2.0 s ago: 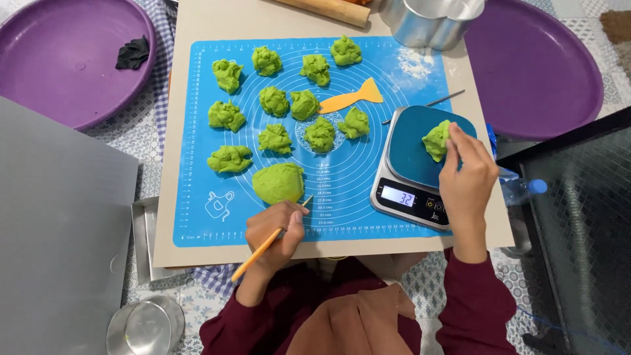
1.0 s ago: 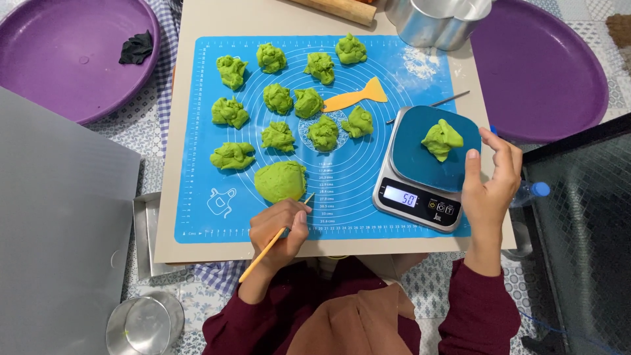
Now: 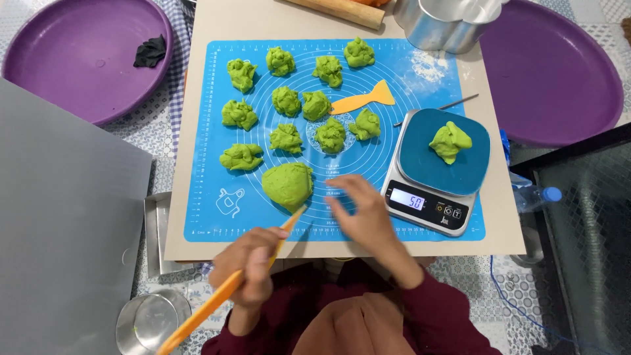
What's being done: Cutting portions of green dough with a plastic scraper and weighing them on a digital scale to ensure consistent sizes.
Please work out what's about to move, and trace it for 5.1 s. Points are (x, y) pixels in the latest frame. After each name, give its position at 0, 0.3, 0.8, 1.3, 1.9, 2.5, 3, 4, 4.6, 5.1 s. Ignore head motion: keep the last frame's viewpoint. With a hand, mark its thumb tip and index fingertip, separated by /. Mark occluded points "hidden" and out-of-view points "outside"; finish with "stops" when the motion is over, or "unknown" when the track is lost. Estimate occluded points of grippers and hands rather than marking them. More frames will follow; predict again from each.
large orange plastic scraper: (233, 283) (240, 243) (268, 215) (265, 211) (282, 249) (310, 231) (279, 213) (265, 254) (270, 256) (279, 263)
left hand: (264, 248)/(275, 268) (259, 203)/(277, 224) (290, 181)/(300, 209) (290, 181)/(301, 200) (306, 211)/(305, 236) (327, 198)/(318, 224) (301, 180)/(306, 208) (288, 219)/(294, 240) (293, 221)/(292, 243) (306, 226)/(303, 254)
right hand: (329, 200)/(324, 184) (298, 202)/(298, 187) (305, 202)/(307, 193) (311, 206)/(309, 199) (309, 210)/(311, 189) (327, 200)/(316, 200) (311, 206)/(313, 200) (440, 136)/(443, 129) (483, 145)/(476, 134) (402, 163)/(398, 156)

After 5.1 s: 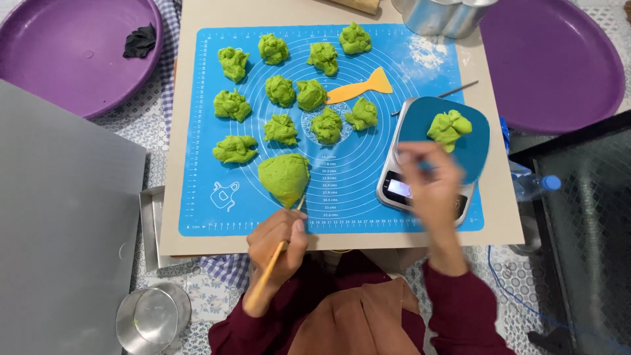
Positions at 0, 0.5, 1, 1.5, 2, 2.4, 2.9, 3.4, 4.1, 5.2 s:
large orange plastic scraper: (275, 256) (188, 292) (168, 309) (246, 263) (284, 222) (284, 218) (294, 212) (293, 217) (281, 247) (281, 248)
large green dough lump: (284, 177) (267, 186) (269, 185) (284, 194) (299, 188) stops
left hand: (302, 218)/(299, 247) (215, 255)/(223, 275) (171, 283)/(192, 290) (271, 225)/(285, 240) (313, 185)/(320, 211) (306, 181)/(316, 210) (313, 179)/(323, 207) (315, 180)/(323, 208) (303, 213)/(309, 236) (304, 214)/(309, 235)
right hand: (401, 152)/(397, 145) (289, 192)/(283, 156) (268, 189)/(286, 165) (316, 210)/(320, 187) (320, 204)/(324, 192) (322, 204)/(323, 195) (328, 207)/(325, 203) (352, 204)/(353, 197) (460, 149)/(448, 131) (463, 137)/(467, 127)

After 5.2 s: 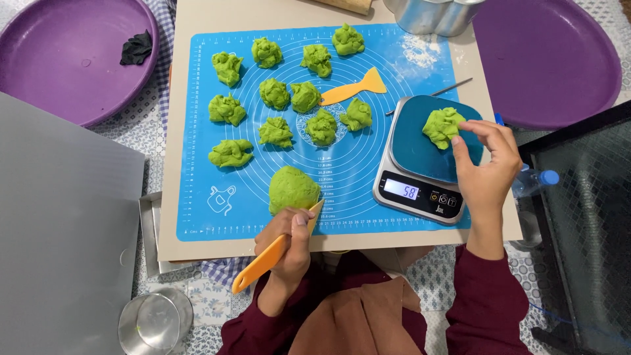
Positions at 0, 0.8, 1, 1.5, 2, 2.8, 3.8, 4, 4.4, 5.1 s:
large orange plastic scraper: (277, 250) (265, 271) (272, 258) (284, 243) (286, 233) (241, 279) (243, 281) (242, 281) (243, 283) (255, 310)
lumpy green dough portion: (443, 127) (443, 127) (443, 127) (443, 127) (443, 127) (443, 127) (443, 127) (443, 127) (427, 131) (191, 190)
left hand: (299, 216)/(305, 237) (293, 233)/(284, 257) (309, 224)/(294, 253) (319, 212)/(299, 242) (320, 199)/(307, 230) (270, 249)/(267, 274) (272, 250)/(268, 275) (272, 250)/(268, 275) (271, 251)/(271, 274) (282, 277)/(264, 299)
right hand: (457, 135)/(460, 125) (312, 214)/(318, 184) (314, 213)/(317, 185) (319, 213)/(319, 188) (317, 212)/(325, 174) (459, 136)/(465, 131) (478, 143)/(475, 120) (474, 141)/(472, 120) (424, 147)/(419, 118) (202, 203)/(182, 191)

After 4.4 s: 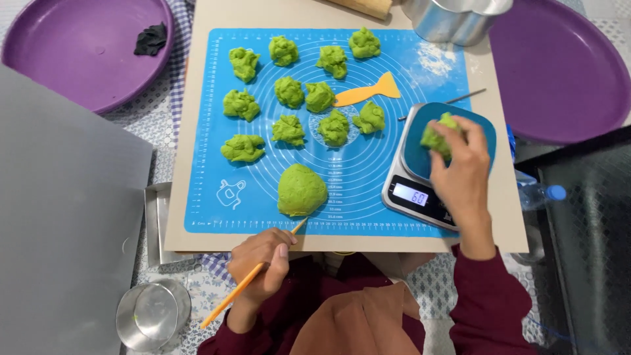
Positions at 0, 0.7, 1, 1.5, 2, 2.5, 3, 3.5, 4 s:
large orange plastic scraper: (253, 274) (265, 302) (250, 298) (256, 265) (282, 222) (281, 190) (299, 181) (297, 193) (271, 247)
lumpy green dough portion: (441, 136) (200, 181) (207, 183) stops
left hand: (283, 244)/(280, 267) (293, 270)/(273, 292) (275, 263)/(268, 279) (285, 226)/(290, 248) (310, 183)/(318, 216) (305, 160)/(312, 186) (323, 153)/(322, 184) (322, 162)/(321, 194) (300, 215)/(306, 233)
right hand: (436, 152)/(433, 123) (212, 194)/(192, 181) (254, 178)/(239, 153) (309, 213)/(317, 185) (312, 204)/(321, 185) (318, 202)/(323, 187) (318, 202)/(325, 193) (319, 204)/(332, 195) (326, 217)/(333, 208)

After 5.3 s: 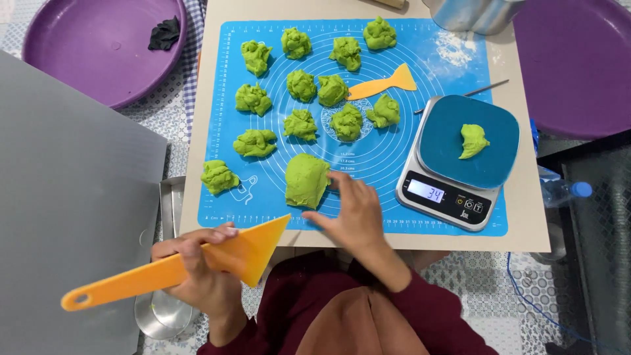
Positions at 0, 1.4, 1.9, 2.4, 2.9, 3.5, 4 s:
large orange plastic scraper: (187, 268) (272, 252) (281, 259) (281, 222) (305, 208) (306, 207) (234, 227)
large green dough lump: (307, 180) (315, 184) (325, 179) stops
left hand: (193, 235)/(196, 242) (264, 271)/(268, 247) (314, 228)/(312, 219) (311, 204)/(305, 229) (328, 190)/(319, 215) (326, 189)/(326, 182) (143, 311)/(220, 231)
right hand: (301, 217)/(328, 176) (326, 207)/(333, 187) (326, 207)/(334, 188) (332, 202)/(338, 195) (339, 199)/(340, 197) stops

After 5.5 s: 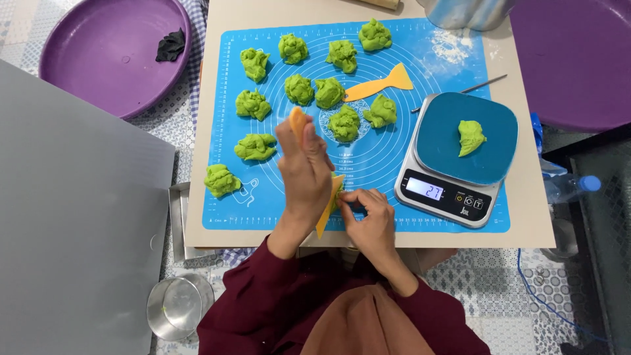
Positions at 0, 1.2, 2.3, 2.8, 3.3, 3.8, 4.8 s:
large orange plastic scraper: (315, 173) (336, 151) (315, 204) (305, 225) (272, 216) (269, 222) (345, 214)
left hand: (308, 132)/(310, 119) (342, 116)/(345, 97) (309, 174)/(314, 163) (277, 196)/(284, 184) (219, 208)/(224, 197) (223, 212)/(228, 206) (354, 204)/(357, 207)
right hand: (341, 202)/(340, 203) (343, 205)/(344, 206) (483, 135)/(475, 123) (396, 218)/(402, 196) (345, 238)/(344, 235) (480, 142)/(480, 140) (333, 209)/(341, 210)

